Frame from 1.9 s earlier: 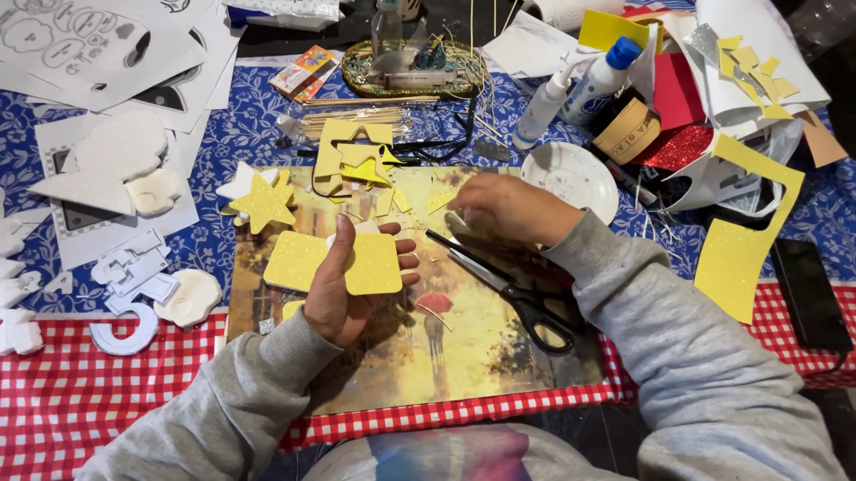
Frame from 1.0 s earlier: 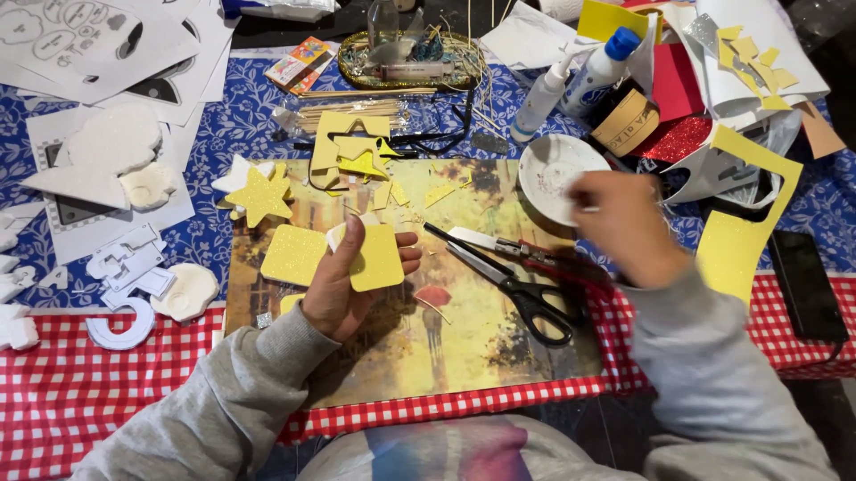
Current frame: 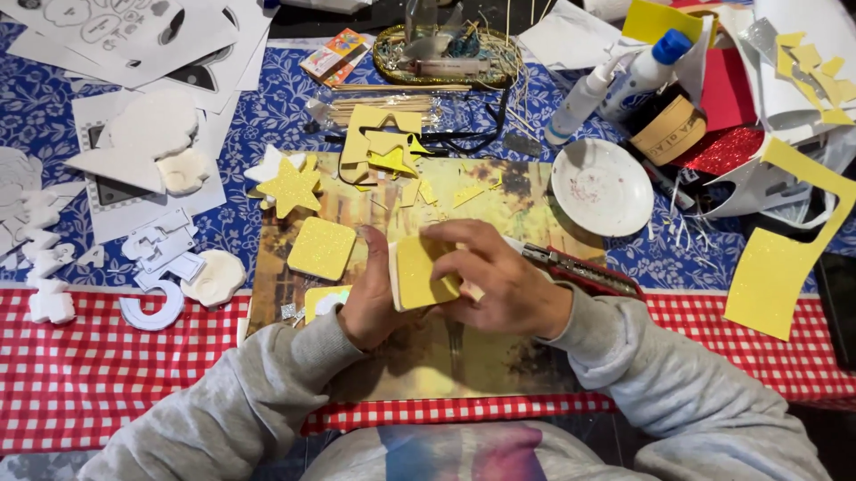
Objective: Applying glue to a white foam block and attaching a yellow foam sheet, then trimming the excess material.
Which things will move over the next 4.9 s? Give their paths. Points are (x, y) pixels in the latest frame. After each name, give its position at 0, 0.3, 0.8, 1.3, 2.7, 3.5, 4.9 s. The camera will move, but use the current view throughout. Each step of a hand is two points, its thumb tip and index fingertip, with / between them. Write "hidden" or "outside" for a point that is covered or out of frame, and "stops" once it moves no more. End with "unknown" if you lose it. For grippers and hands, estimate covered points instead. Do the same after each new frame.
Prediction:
white square foam block: (417, 275) (401, 263) (400, 264) (424, 289) (430, 285) (397, 256) (429, 267)
yellow rounded foam square: (427, 271) (473, 241) (503, 228) (444, 287) (459, 289) (491, 245) (491, 245)
translucent glue bottle with white nozzle: (579, 103) (579, 103) (579, 103) (579, 103) (579, 103) (579, 98) (556, 249)
left hand: (365, 233)/(446, 257) (339, 219)/(437, 243) (337, 219)/(439, 246) (375, 239)/(461, 264) (368, 236)/(460, 264) (349, 211)/(431, 230) (376, 221)/(456, 230)
right hand: (437, 307)/(441, 274) (474, 280)/(485, 251) (485, 241)/(504, 231) (426, 330)/(440, 291) (438, 330)/(459, 249) (547, 113)/(579, 101) (503, 299)/(508, 223)

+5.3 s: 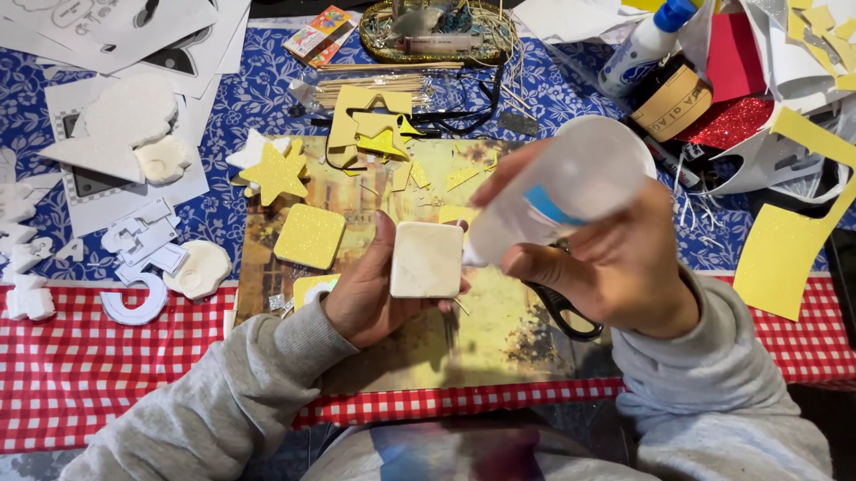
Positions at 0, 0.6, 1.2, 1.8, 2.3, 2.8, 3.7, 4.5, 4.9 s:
white square foam block: (427, 261) (436, 262) (437, 251) (444, 255) (441, 253) (451, 261) (446, 272) (446, 271) (438, 265)
translucent glue bottle with white nozzle: (555, 198) (564, 234) (572, 206) (683, 360) (586, 206) (690, 176) (581, 209) (811, 292) (770, 360)
left hand: (376, 213)/(456, 230) (387, 220)/(455, 224) (394, 234)/(449, 204) (405, 245)/(461, 227) (398, 235)/(455, 229) (439, 305)/(450, 226) (409, 270)/(454, 240) (407, 269)/(461, 240) (400, 262)/(454, 231)
right hand: (514, 262)/(514, 176) (512, 294)/(524, 206) (521, 265)/(529, 198) (542, 290)/(599, 173) (527, 264)/(528, 168) (652, 242)/(658, 137) (541, 270)/(541, 182) (603, 294)/(621, 199) (547, 280)/(584, 228)

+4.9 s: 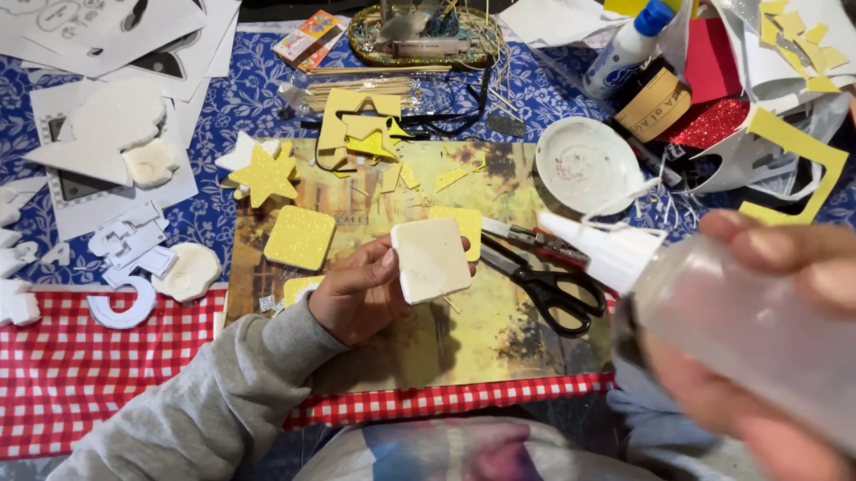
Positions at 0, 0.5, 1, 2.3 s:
translucent glue bottle with white nozzle: (742, 327) (548, 187) (533, 214) (527, 236)
right hand: (536, 268)/(570, 216) (513, 237)/(516, 129) (491, 273)/(488, 209) (480, 292)/(492, 234)

